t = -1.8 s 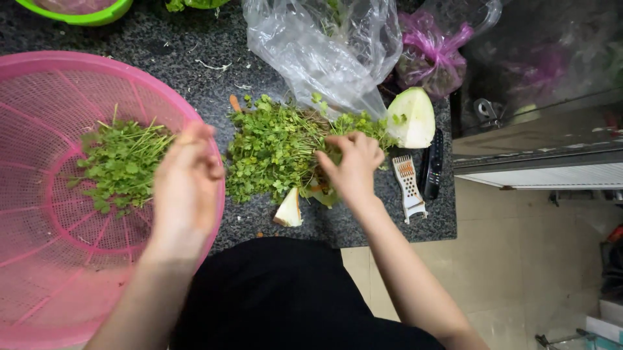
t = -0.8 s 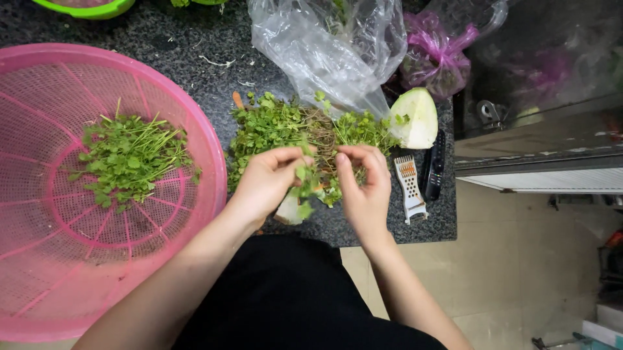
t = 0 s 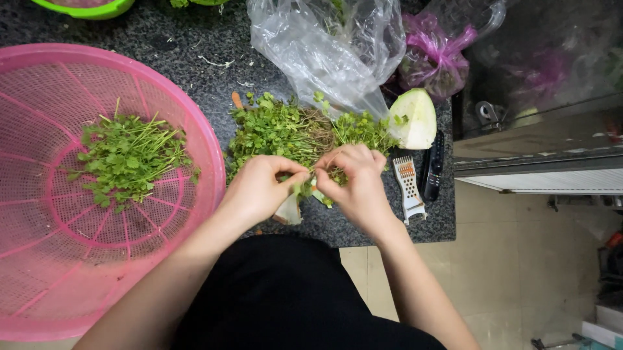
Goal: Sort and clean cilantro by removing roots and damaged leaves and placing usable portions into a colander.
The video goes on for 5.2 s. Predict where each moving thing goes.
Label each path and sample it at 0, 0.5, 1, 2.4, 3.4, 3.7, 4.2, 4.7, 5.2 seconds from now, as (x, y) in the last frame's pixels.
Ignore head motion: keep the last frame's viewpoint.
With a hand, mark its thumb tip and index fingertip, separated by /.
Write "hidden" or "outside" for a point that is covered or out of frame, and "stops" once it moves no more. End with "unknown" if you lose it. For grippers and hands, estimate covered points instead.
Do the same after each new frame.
small cilantro sprig: (307, 185) (265, 164) hidden hidden hidden hidden hidden hidden hidden
cilantro sprig: hidden hidden hidden (294, 156) (304, 156) (308, 158) (293, 141) (293, 145) (258, 127)
left hand: (306, 178)/(303, 174) (265, 165)/(261, 160) (213, 154)/(201, 128) (288, 150)/(286, 136) (295, 153)/(296, 152) (301, 163)/(299, 147) (285, 141)/(290, 126) (282, 144)/(294, 129) (254, 123)/(261, 108)
right hand: (317, 174)/(323, 171) (362, 155)/(361, 150) (283, 135)/(300, 137) (306, 166)/(305, 168) (331, 155)/(333, 150) (337, 150)/(336, 148) (377, 153)/(393, 135) (303, 163)/(304, 132) (332, 158)/(332, 157)

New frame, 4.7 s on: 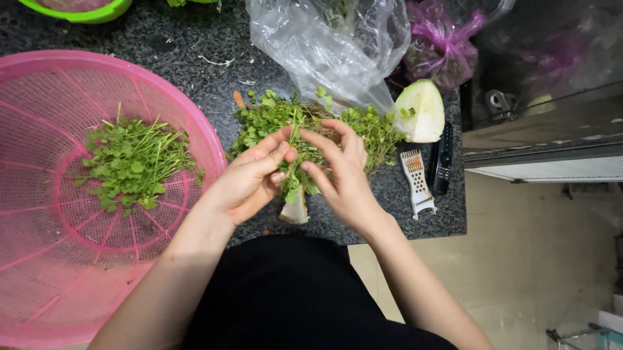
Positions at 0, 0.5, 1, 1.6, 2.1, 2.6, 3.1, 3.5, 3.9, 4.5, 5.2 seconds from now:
cilantro sprig: (293, 148) (257, 131) hidden hidden hidden hidden hidden hidden hidden hidden hidden
cilantro sprig: hidden hidden (312, 165) (308, 159) (130, 150) hidden hidden hidden hidden hidden hidden
cilantro sprig: hidden hidden hidden hidden hidden hidden (299, 161) (289, 162) (138, 123) hidden hidden
left hand: (281, 147)/(293, 131) (252, 127)/(259, 111) (289, 155)/(293, 137) (302, 161)/(298, 159) (144, 146)/(137, 132) (176, 154)/(170, 146) (291, 165)/(295, 157) (294, 164)/(293, 159) (162, 133)/(168, 129) (218, 157)/(217, 136) (303, 158)/(306, 161)
right hand: (303, 166)/(303, 135) (332, 160)/(333, 158) (323, 171)/(326, 170) (334, 157)/(332, 155) (361, 150)/(368, 143) (296, 162)/(296, 154) (327, 167)/(321, 159) (318, 178)/(312, 179) (379, 136)/(380, 132) (309, 150)/(309, 145) (325, 164)/(321, 166)

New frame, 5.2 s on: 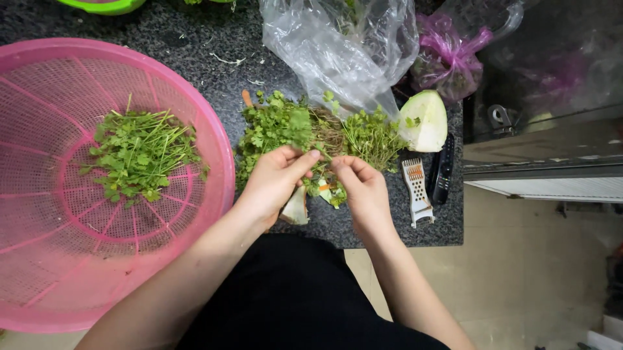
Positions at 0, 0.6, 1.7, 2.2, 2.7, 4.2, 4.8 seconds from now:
leafy cilantro sprig: (306, 138) (351, 131) (304, 144) (181, 108) hidden hidden hidden
left hand: (316, 155)/(318, 159) (328, 186)/(335, 179) (317, 156)/(312, 151) (206, 115)/(210, 112) (227, 131)/(229, 109) (318, 162)/(319, 159) (318, 163)/(319, 160)
right hand: (337, 163)/(332, 164) (356, 153)/(347, 158) (329, 171)/(328, 170) (407, 136)/(400, 143) (336, 167)/(338, 153) (334, 174)/(335, 169) (339, 161)/(332, 165)

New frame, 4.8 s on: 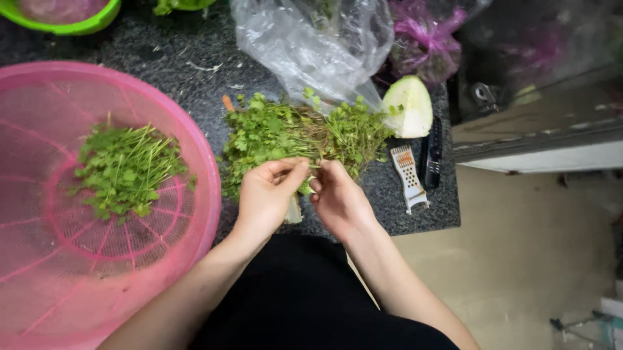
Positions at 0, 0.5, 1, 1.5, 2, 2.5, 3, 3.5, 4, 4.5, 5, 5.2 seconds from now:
cilantro sprig: (292, 158) (164, 154) hidden hidden hidden hidden hidden hidden hidden hidden hidden hidden
left hand: (303, 167)/(306, 164) (167, 162)/(167, 155) (134, 182)/(147, 190) (187, 184)/(183, 177) (193, 194)/(150, 181) (259, 257)/(242, 241) (263, 210)/(224, 182) (267, 227)/(227, 182) (267, 228)/(225, 175) stops
right hand: (327, 162)/(320, 167) (427, 175)/(446, 166) (433, 169)/(444, 157) (430, 167)/(448, 150) (430, 169)/(448, 150) (420, 170)/(443, 151) (419, 163)/(436, 142) (427, 166)/(440, 142) (422, 168)/(434, 144) stops

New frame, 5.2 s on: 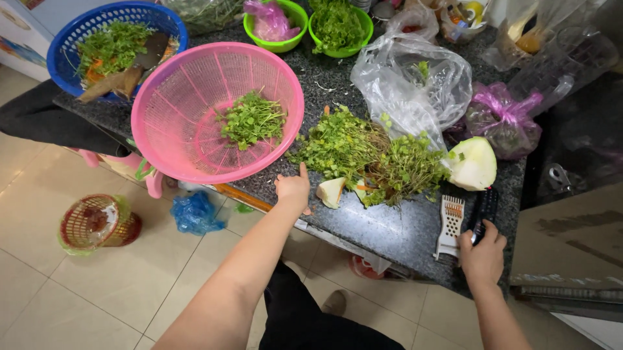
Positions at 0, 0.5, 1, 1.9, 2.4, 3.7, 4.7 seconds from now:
left hand: (305, 217)/(298, 162) (306, 215)/(298, 162) (306, 215)/(299, 161) (304, 215)/(298, 160) (305, 215)/(300, 158) (318, 222)/(309, 165) (369, 262)/(348, 218)
right hand: (468, 233)/(488, 222) (468, 232)/(488, 221) (467, 232)/(489, 221) (466, 232)/(492, 222) (468, 232)/(493, 224) (413, 245)/(426, 233) (454, 224)/(450, 225)

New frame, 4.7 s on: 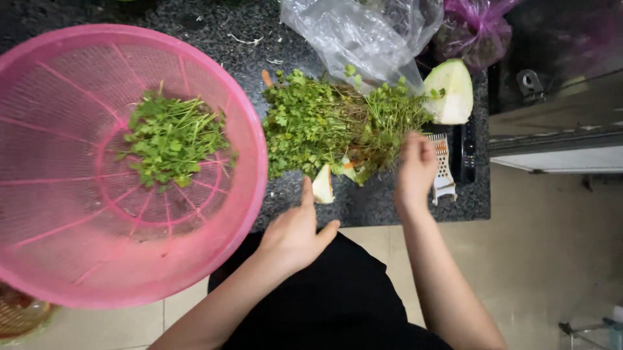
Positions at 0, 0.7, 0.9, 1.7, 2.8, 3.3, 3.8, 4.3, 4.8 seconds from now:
thin cilantro sprig: hidden hidden hidden (359, 140) (337, 141) (336, 142) (321, 137) (318, 141) (227, 112)
left hand: (333, 227)/(294, 178) (307, 214)/(306, 189) (319, 210)/(321, 189) (358, 158)/(361, 147) (334, 138)/(336, 139) (331, 138)/(334, 137) (334, 140)/(337, 140) (350, 151)/(337, 127) (261, 112)/(243, 102)
right hand: (412, 135)/(407, 136) (365, 142)/(369, 135) (365, 138)/(369, 132) (374, 149)/(369, 147) (350, 159)/(348, 156) (347, 162)/(346, 159) (353, 154)/(347, 152) (351, 157)/(347, 156) (422, 125)/(429, 124)

